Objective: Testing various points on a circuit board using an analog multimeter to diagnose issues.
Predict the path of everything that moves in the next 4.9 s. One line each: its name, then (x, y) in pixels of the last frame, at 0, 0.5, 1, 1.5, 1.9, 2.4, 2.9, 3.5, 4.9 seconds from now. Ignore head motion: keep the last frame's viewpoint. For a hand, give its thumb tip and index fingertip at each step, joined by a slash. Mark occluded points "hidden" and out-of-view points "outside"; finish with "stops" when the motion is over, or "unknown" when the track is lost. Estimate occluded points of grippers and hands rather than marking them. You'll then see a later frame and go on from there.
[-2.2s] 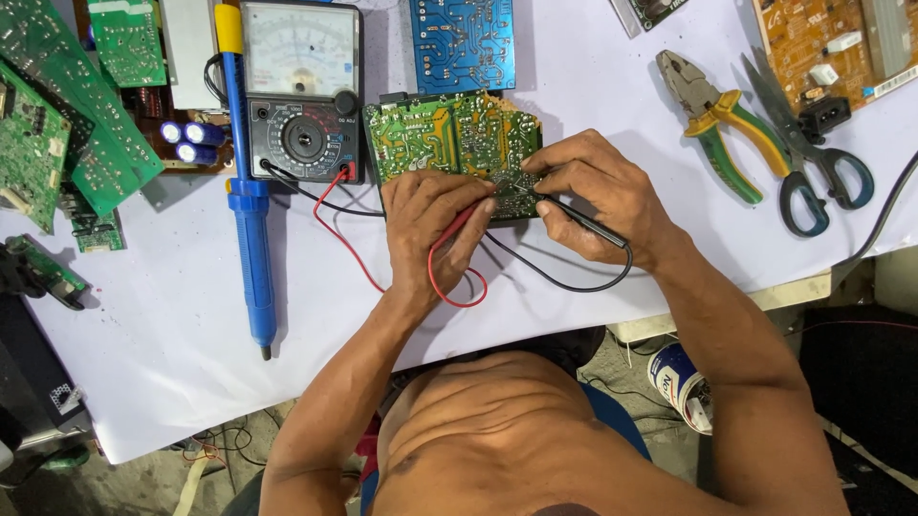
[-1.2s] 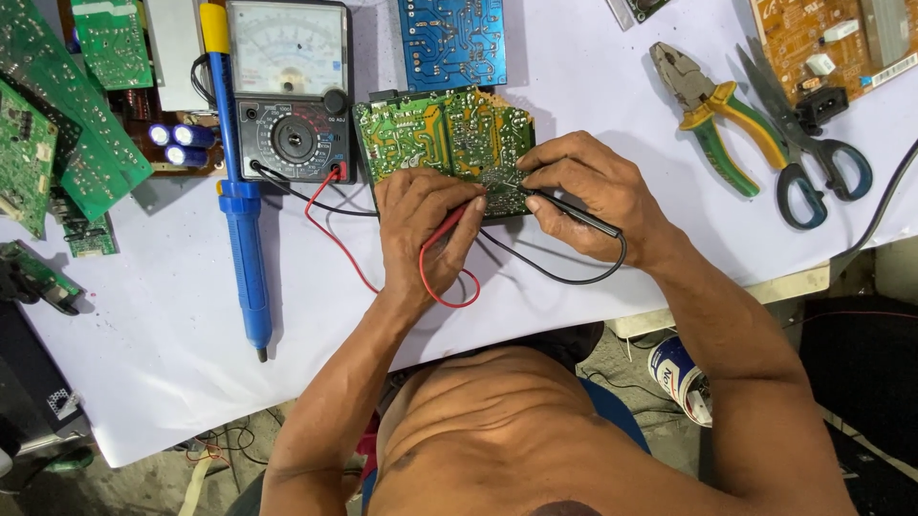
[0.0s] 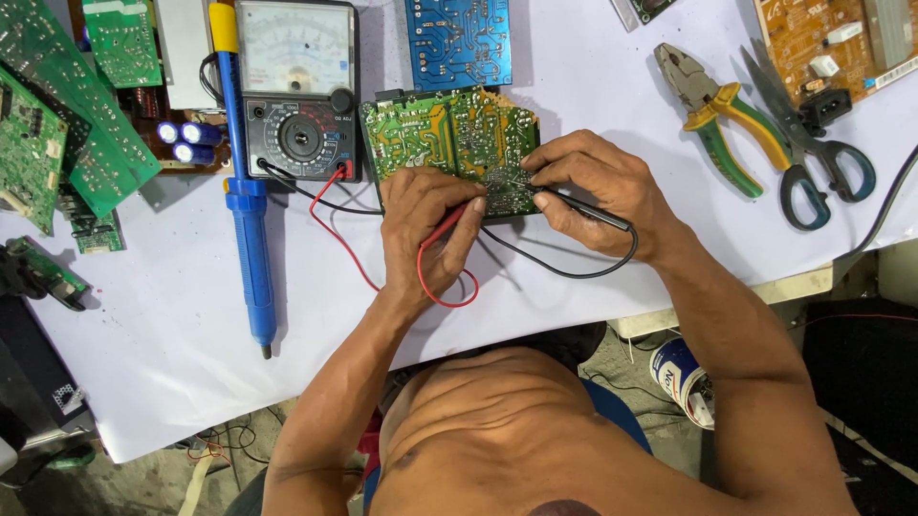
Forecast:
red multimeter probe: (450, 219) (451, 217) (454, 214) (443, 219) (447, 217) (445, 215) (449, 216) (443, 220) (475, 251)
black multimeter probe: (588, 209) (580, 208) (590, 208) (591, 207) (589, 205) (597, 203) (592, 204) (587, 216) (550, 255)
left hand: (484, 199)/(484, 192) (483, 196)/(482, 188) (488, 194)/(487, 186) (474, 197)/(474, 196) (478, 196)/(477, 193) (473, 195)/(475, 189) (479, 194)/(479, 189) (478, 200)/(478, 197) (505, 235)/(482, 206)
right hand: (540, 193)/(538, 188) (533, 186)/(534, 178) (540, 187)/(535, 182) (540, 190)/(538, 184) (539, 189)/(537, 183) (544, 187)/(542, 182) (540, 187)/(536, 182) (538, 188)/(539, 180) (504, 227)/(498, 212)

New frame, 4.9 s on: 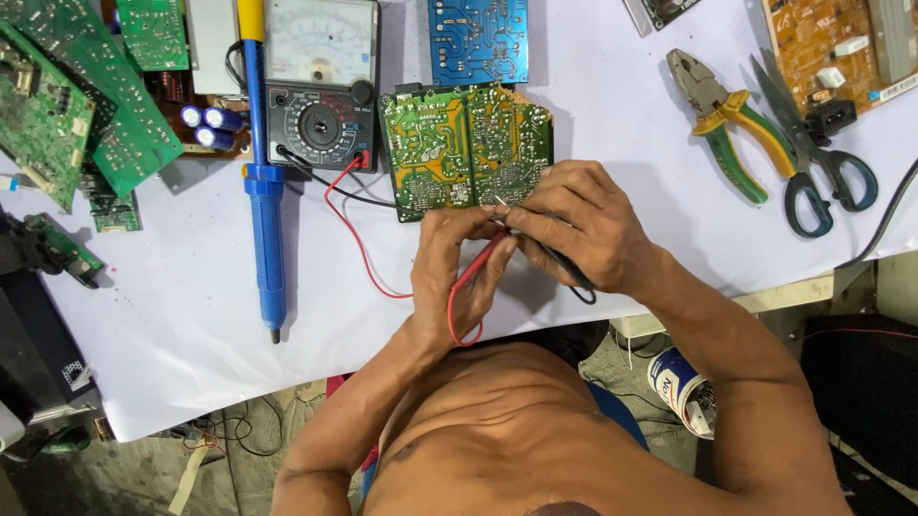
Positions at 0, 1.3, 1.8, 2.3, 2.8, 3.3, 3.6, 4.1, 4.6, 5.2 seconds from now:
red multimeter probe: (483, 254) (492, 168) (491, 136) (516, 135) (521, 148) (535, 132) (560, 147) (461, 222) (436, 178) (450, 214)
black multimeter probe: (556, 258) (517, 207) (521, 192) (540, 200) (545, 206) (561, 197) (592, 193) (517, 265) (602, 198) (556, 203)
left hand: (512, 239)/(492, 209) (552, 332)/(543, 315) unknown
right hand: (512, 230)/(507, 215) (514, 163)/(487, 143) (491, 136)/(492, 128) (515, 147)/(517, 127) (519, 150)/(524, 134) (533, 137)/(540, 118) (548, 136)/(553, 125) (481, 220)/(472, 208) (593, 214)/(533, 134) (515, 177)/(508, 151)

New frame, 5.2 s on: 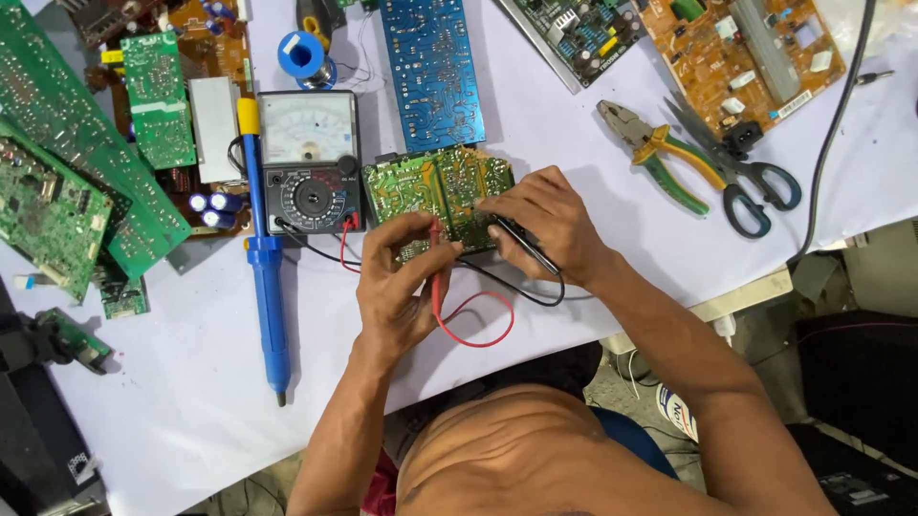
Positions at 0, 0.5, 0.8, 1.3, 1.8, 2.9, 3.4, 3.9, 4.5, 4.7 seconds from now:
red multimeter probe: (436, 262) (435, 250) (428, 253) (433, 252) (432, 249) (434, 217) (431, 217) (434, 211) stops
black multimeter probe: (525, 244) (531, 241) (538, 237) (543, 240) (539, 241) (534, 216) (531, 214) (531, 210) (531, 205) (532, 202)
left hand: (449, 254)/(459, 244) (454, 239)/(458, 220) (452, 245)/(456, 229) (454, 244)/(456, 228) (452, 241)/(454, 227) (459, 204)/(457, 189) stops
right hand: (488, 226)/(480, 205) (484, 226)/(491, 215) (492, 221)/(495, 212) (495, 225)/(497, 215) (492, 226)/(495, 215) (485, 200)/(495, 190) (487, 202)/(492, 188) (489, 193)/(493, 181) stops

